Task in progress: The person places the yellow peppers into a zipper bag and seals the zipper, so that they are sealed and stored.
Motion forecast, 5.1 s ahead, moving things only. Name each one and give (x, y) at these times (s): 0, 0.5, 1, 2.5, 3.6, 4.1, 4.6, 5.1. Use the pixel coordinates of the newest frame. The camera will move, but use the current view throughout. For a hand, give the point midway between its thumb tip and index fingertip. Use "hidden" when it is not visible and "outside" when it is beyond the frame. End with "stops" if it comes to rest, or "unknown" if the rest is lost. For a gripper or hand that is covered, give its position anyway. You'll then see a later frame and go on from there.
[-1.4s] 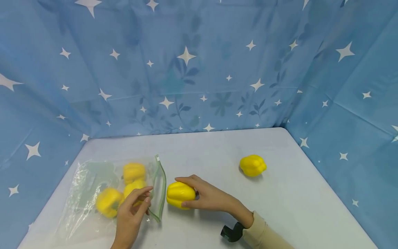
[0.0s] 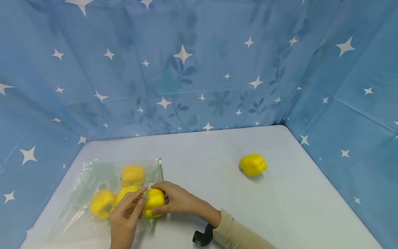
clear zipper bag with green seal: (110, 198) (108, 198) (114, 202) (112, 203) (118, 200) (123, 199) stops
yellow bell pepper: (153, 203) (151, 204) (160, 202) (139, 201) (149, 199) stops
left hand: (147, 194) (148, 196) (155, 194) (156, 199) (153, 196) (155, 197) stops
right hand: (154, 201) (151, 203) (163, 200) (152, 204) (164, 199) (180, 195) (205, 184) (232, 167)

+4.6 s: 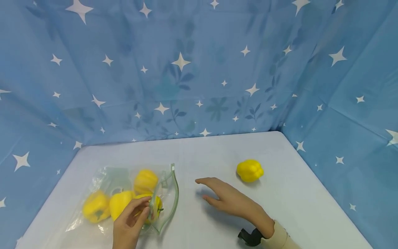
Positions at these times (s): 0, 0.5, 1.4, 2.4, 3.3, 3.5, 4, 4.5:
yellow bell pepper: (250, 171) (250, 171) (257, 167) (263, 170) (241, 172) (239, 174) (228, 180) (218, 187)
right hand: (202, 190) (228, 172) (255, 165) (263, 168) (245, 166) (242, 167) (232, 174) (223, 181)

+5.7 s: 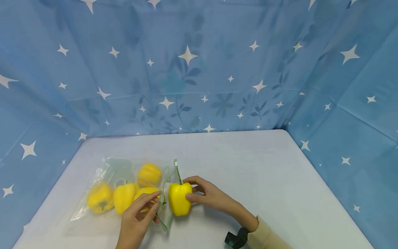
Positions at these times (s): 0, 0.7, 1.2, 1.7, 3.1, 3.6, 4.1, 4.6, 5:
yellow bell pepper: (180, 199) (168, 197) (164, 192) (176, 194) (165, 180) (160, 177) (154, 184) (149, 183) (146, 182)
right hand: (186, 189) (174, 189) (172, 190) (184, 188) (176, 182) (175, 181) (168, 188) (163, 186) (163, 186)

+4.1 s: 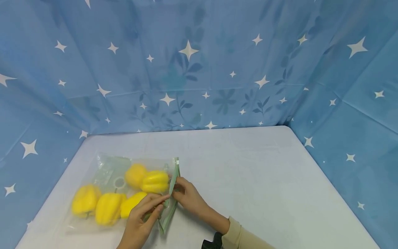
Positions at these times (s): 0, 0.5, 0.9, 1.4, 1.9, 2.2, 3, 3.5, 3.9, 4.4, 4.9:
clear zipper bag with green seal: (123, 194) (123, 197) (121, 197) (127, 195) (143, 192) (157, 189) (163, 191) (169, 189) (171, 188) (173, 185) (173, 183)
yellow bell pepper: (133, 205) (133, 205) (133, 205) (138, 207) (160, 206) (171, 205) (172, 205) (172, 205) (174, 206) (179, 202) (183, 195)
yellow bell pepper: (155, 182) (150, 182) (147, 180) (155, 176) (170, 174) (182, 173) (190, 172) (190, 176) (190, 173) (190, 170) (190, 165)
left hand: (168, 203) (168, 203) (167, 203) (177, 199) (196, 198) (207, 197) (204, 192) (206, 170) (206, 152) (207, 146) (204, 140)
right hand: (169, 187) (165, 184) (164, 184) (187, 184) (202, 166) (208, 161) (213, 161) (214, 159) (213, 153) (210, 148) (211, 157)

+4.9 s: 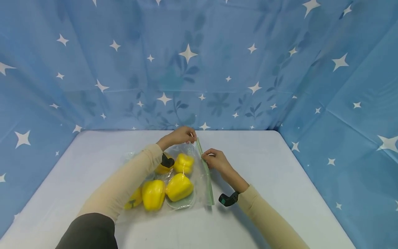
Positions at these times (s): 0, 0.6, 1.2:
clear zipper bag with green seal: (167, 180) (169, 179) (177, 178)
yellow bell pepper: (179, 187) (182, 188) (188, 188)
yellow bell pepper: (183, 164) (186, 164) (194, 165)
left hand: (198, 140) (203, 141) (210, 141)
right hand: (205, 157) (211, 176) (220, 197)

